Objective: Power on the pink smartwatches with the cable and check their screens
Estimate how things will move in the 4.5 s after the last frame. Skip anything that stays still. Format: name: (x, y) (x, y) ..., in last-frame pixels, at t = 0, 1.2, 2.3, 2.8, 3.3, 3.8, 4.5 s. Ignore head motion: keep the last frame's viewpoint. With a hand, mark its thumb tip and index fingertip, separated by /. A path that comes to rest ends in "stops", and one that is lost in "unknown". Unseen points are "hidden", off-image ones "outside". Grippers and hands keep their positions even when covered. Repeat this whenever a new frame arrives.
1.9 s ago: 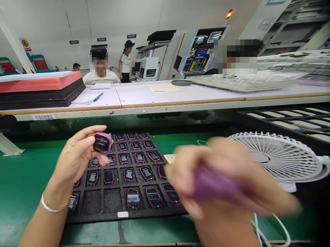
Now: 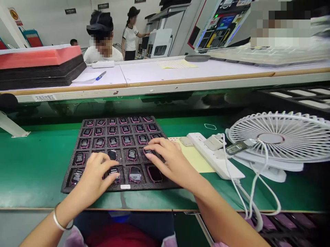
pink smartwatch: (135, 174) (110, 127) (105, 116) stops
pink smartwatch: (154, 174) (124, 130) (119, 111) (120, 112) stops
left hand: (116, 173)/(119, 166) (124, 130)/(118, 123) (115, 119)/(110, 105) stops
right hand: (146, 154)/(142, 151) (125, 128)/(120, 124) (123, 113)/(116, 104) (125, 114)/(117, 104) (128, 113)/(119, 103) stops

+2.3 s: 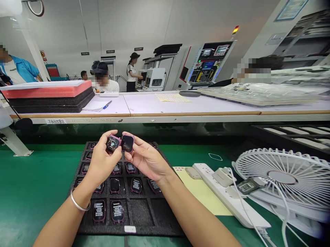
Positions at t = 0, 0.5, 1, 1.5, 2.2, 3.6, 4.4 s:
pink smartwatch: (112, 143) (111, 144) (112, 144) (113, 144) (112, 144) (112, 141) (119, 142)
pink smartwatch: (127, 143) (129, 144) (131, 143) (130, 144) (131, 144) (130, 141) (134, 141)
right hand: (131, 144)/(123, 133) (133, 145)/(124, 134) (135, 145)/(126, 133) (134, 145)/(125, 134) (136, 145)/(126, 134) (134, 138)/(127, 132) (134, 146)/(131, 134)

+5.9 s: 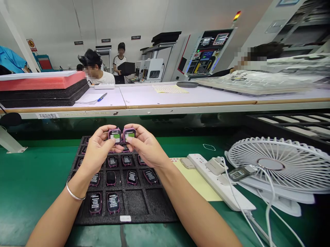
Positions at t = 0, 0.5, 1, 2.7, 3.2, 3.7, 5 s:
pink smartwatch: (129, 135) (131, 136) (129, 136) (124, 155) (149, 152) (183, 149) (131, 133)
right hand: (125, 138)/(125, 128) (126, 136)/(125, 129) (125, 139)/(124, 130) (125, 172)/(114, 146) unknown

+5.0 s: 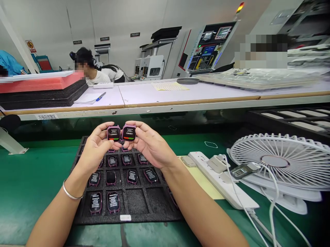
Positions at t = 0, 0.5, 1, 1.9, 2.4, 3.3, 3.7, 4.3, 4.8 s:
pink smartwatch: (113, 133) (113, 133) (112, 132) (114, 134) (117, 137) (116, 135) (115, 133) (114, 132) (108, 96)
pink smartwatch: (129, 132) (129, 132) (132, 131) (131, 132) (134, 134) (133, 133) (132, 132) (130, 131) (126, 94)
left hand: (118, 140)/(113, 124) (118, 140)/(113, 123) (117, 139)/(112, 121) (120, 140)/(115, 122) (118, 138)/(117, 125) (116, 142)/(116, 125) (116, 142)/(114, 122) (115, 140)/(113, 118) (113, 107)/(106, 80)
right hand: (132, 130)/(127, 125) (129, 141)/(126, 124) (131, 139)/(128, 123) (130, 141)/(127, 123) (129, 137)/(128, 126) (131, 142)/(128, 124) (132, 143)/(128, 123) (131, 142)/(126, 121) (129, 109)/(123, 83)

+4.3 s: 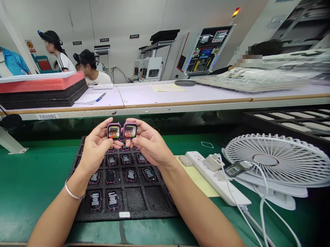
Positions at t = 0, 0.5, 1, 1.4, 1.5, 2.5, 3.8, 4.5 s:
pink smartwatch: (114, 131) (109, 97) (104, 83) (107, 117) (107, 125) (112, 132) hidden (121, 148)
pink smartwatch: (130, 130) (126, 95) (124, 80) (125, 116) (124, 124) (128, 131) hidden (140, 151)
left hand: (115, 139)/(113, 118) (113, 108)/(108, 82) (115, 93)/(103, 65) (116, 126)/(106, 101) (115, 133)/(108, 110) (117, 134)/(113, 121) unknown
right hand: (130, 141)/(126, 121) (129, 109)/(123, 85) (127, 96)/(120, 69) (124, 127)/(120, 105) (125, 136)/(120, 114) (127, 134)/(123, 122) unknown

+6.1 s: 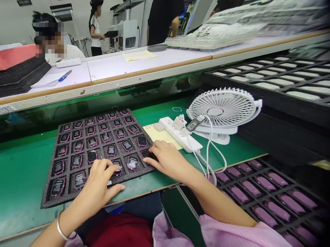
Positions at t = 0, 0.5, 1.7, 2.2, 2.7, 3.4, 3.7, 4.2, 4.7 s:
pink smartwatch: (147, 155) (135, 165) (29, 160) (49, 151) (56, 121) (60, 119) stops
left hand: (121, 183)/(122, 170) (138, 167)/(134, 162) (26, 153)/(28, 145) (67, 149)/(60, 134) (80, 124)/(76, 109) (80, 121)/(75, 109) (79, 121)/(74, 110) (79, 121)/(73, 109) (80, 120)/(72, 108)
right hand: (144, 155)/(150, 154) (142, 171)/(132, 166) (196, 184)/(199, 185) unknown

